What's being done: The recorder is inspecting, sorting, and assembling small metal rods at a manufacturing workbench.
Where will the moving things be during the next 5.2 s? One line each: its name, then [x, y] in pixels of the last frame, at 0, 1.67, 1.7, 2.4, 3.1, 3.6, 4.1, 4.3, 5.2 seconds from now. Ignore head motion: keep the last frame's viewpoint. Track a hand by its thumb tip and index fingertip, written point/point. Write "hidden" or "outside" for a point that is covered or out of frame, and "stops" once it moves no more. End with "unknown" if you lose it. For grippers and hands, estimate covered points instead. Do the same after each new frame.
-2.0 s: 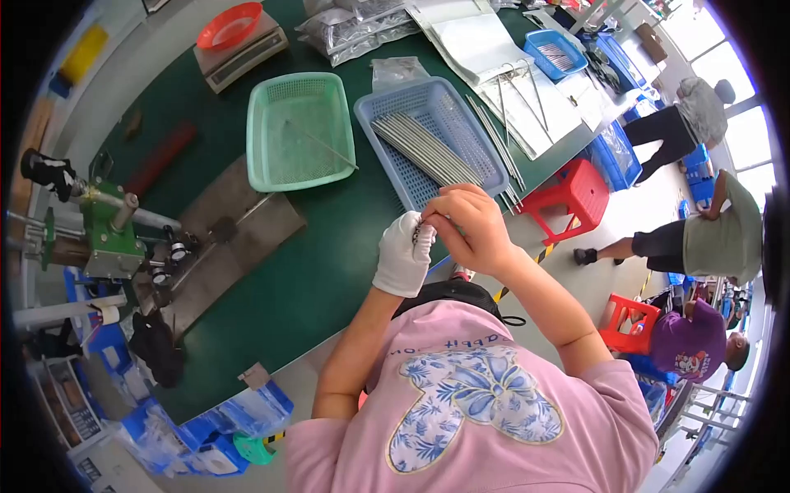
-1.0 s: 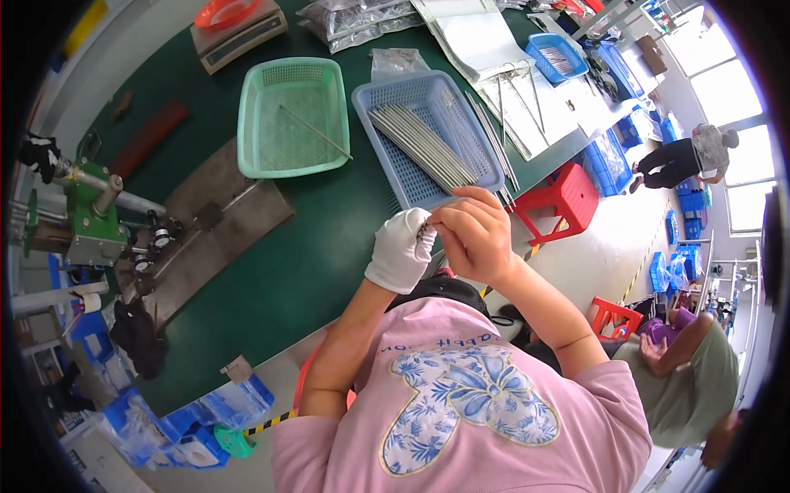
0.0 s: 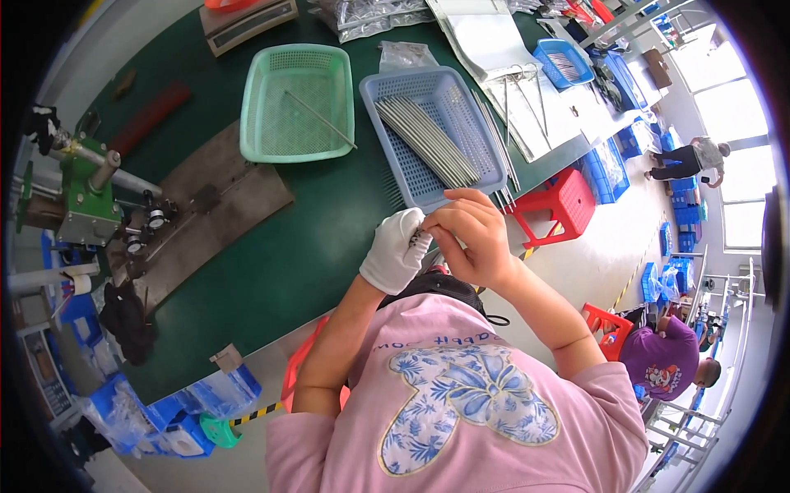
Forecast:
small bundle of metal rods: [416, 238] [420, 223] [420, 223] [427, 226] [423, 241] [404, 204] [301, 115] [300, 110] [331, 87]
left hand: [430, 230]/[421, 230] [432, 226]/[427, 221] [432, 227]/[427, 221] [437, 229]/[436, 223] [439, 237]/[432, 236] [433, 190]/[410, 199] [306, 141]/[302, 137] [304, 149]/[304, 123] [361, 150]/[350, 136]
right hand: [438, 229]/[435, 226] [440, 226]/[433, 220] [441, 227]/[433, 220] [445, 235]/[438, 230] [456, 255]/[443, 249] [531, 213]/[533, 212] [527, 295]/[527, 296] [513, 290]/[513, 289] [515, 218]/[512, 222]

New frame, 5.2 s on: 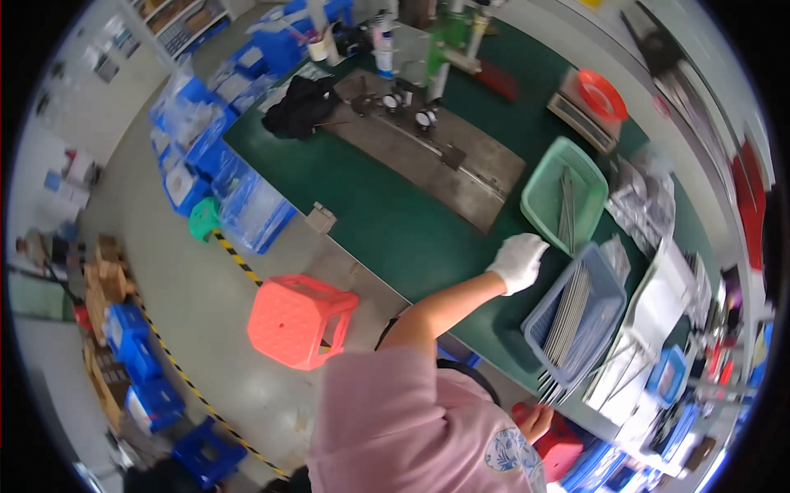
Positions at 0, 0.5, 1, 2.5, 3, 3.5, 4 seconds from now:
large blue-gray plastic basket: [574, 314] [575, 311] [570, 299] [520, 304] stops
yellow sticky note: hidden [583, 277] [583, 277] [583, 277] [573, 277] [580, 278] [572, 401]
loose group of metal rods: [562, 387] [562, 387] [562, 387] [566, 358] [575, 358] stops
left hand: [532, 261]/[538, 246] [528, 294]/[523, 278] [519, 289]/[532, 267] [560, 348]/[551, 332] [582, 278]/[578, 272] [585, 289]/[582, 283] [581, 412]/[599, 387]
right hand: [539, 406]/[534, 406] [547, 384]/[548, 381] [525, 428]/[522, 426] [470, 478]/[467, 473] outside outside [581, 423]/[582, 419]

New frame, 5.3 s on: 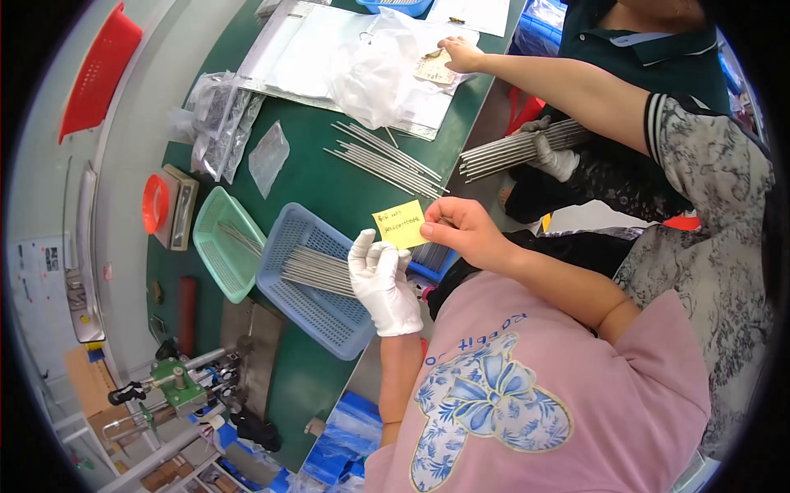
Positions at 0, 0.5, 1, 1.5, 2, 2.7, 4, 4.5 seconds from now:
yellow sticky note: [401, 226] [359, 63] [344, 159] stops
thick bundle of metal rods: [523, 149] [523, 149] [523, 149] [521, 148] [518, 147] [430, 191] [312, 128] [303, 140]
left hand: [391, 247]/[367, 232] [356, 338]/[349, 329] [338, 304]/[335, 294] [493, 177]/[488, 144] [504, 151]/[498, 132] [422, 252]/[417, 234] [337, 136]/[335, 138] [328, 155]/[313, 165]
right hand: [422, 227]/[426, 229] [355, 69]/[362, 72] [370, 224]/[375, 220] [514, 228]/[516, 226] [542, 230]/[542, 230] [403, 103]/[426, 95] [421, 234]/[419, 204] [432, 252]/[426, 234]

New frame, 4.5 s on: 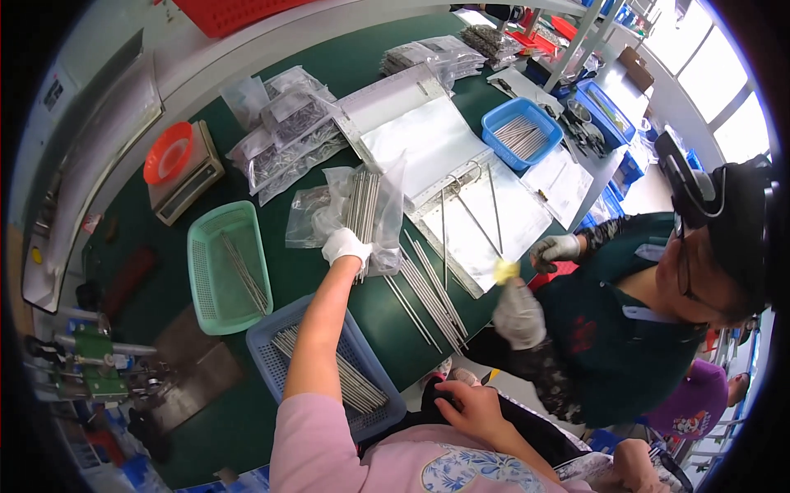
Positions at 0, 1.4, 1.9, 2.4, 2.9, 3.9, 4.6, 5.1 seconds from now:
single metal rod: hidden hidden [335, 413] [341, 474] [314, 469] [266, 460] [275, 453] [240, 363]
left hand: [372, 245]/[349, 242] [366, 373]/[372, 358] [368, 388]/[367, 384] [356, 451]/[358, 449] [349, 451]/[348, 449] [219, 362]/[228, 393] [221, 363]/[230, 392] [232, 300]/[239, 311]
right hand: [440, 403]/[442, 387] [428, 442]/[428, 439] [419, 429]/[417, 426] [395, 474]/[391, 466] [377, 471]/[371, 468] [356, 483]/[351, 481] [351, 475]/[345, 471] [369, 460]/[363, 459]

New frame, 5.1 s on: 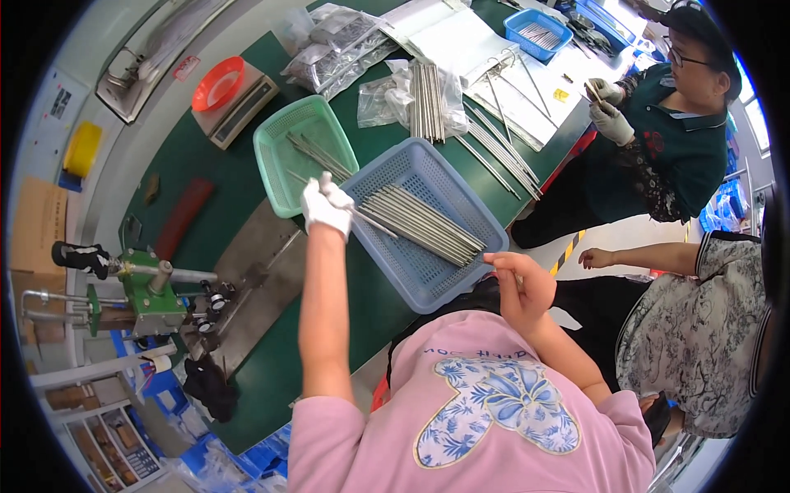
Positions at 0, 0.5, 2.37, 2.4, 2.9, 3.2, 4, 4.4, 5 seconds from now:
single metal rod: [343, 205] [313, 178] stops
small bundle of metal rods: hidden hidden [365, 281] [366, 284] [383, 290] [386, 294] [393, 288] stops
left hand: [311, 178]/[323, 182] [303, 155]/[298, 159] [372, 269]/[377, 268] [375, 272]/[380, 270] [393, 284]/[388, 274] [396, 288]/[391, 277] [405, 284]/[399, 273] stops
right hand: [502, 269]/[498, 264] [501, 285]/[498, 280] [424, 278]/[420, 274] [413, 278]/[409, 274] [385, 283]/[376, 282] [384, 291]/[378, 288] [395, 286]/[387, 283] stops

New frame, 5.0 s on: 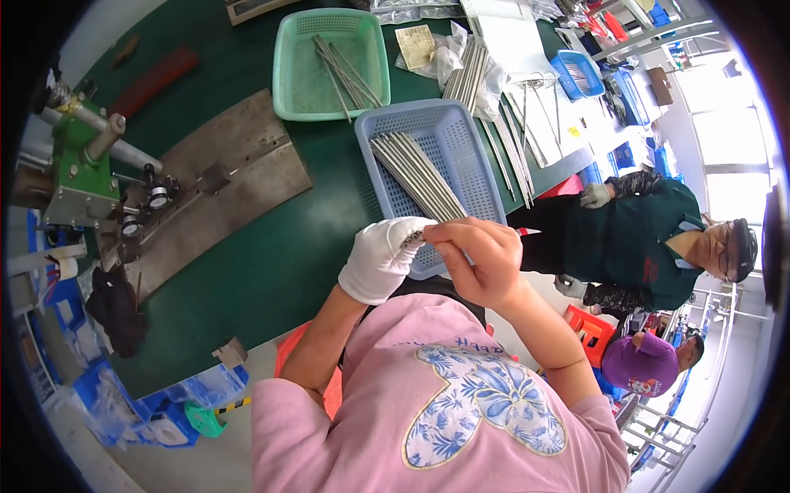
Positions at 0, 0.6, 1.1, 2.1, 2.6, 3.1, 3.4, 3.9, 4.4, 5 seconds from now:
small bundle of metal rods: [412, 239] [409, 242] [412, 241] [377, 231] [338, 229] [380, 238] [380, 245] [387, 226] [393, 233] [394, 239]
left hand: [424, 239]/[428, 225] [416, 238]/[425, 225] [420, 241]/[427, 227] [328, 205]/[337, 197] [228, 225]/[236, 206] [345, 254]/[334, 217] [403, 250]/[413, 225] [407, 223]/[407, 225] [416, 232]/[415, 231] [415, 235]/[416, 232]
right hand: [437, 241]/[437, 235] [426, 247]/[424, 241] [432, 244]/[429, 241] [434, 271]/[431, 266] [358, 278]/[349, 273] [368, 253]/[364, 252] [369, 265]/[361, 249] [451, 231]/[447, 226] [429, 225]/[426, 218] [431, 233]/[425, 226]

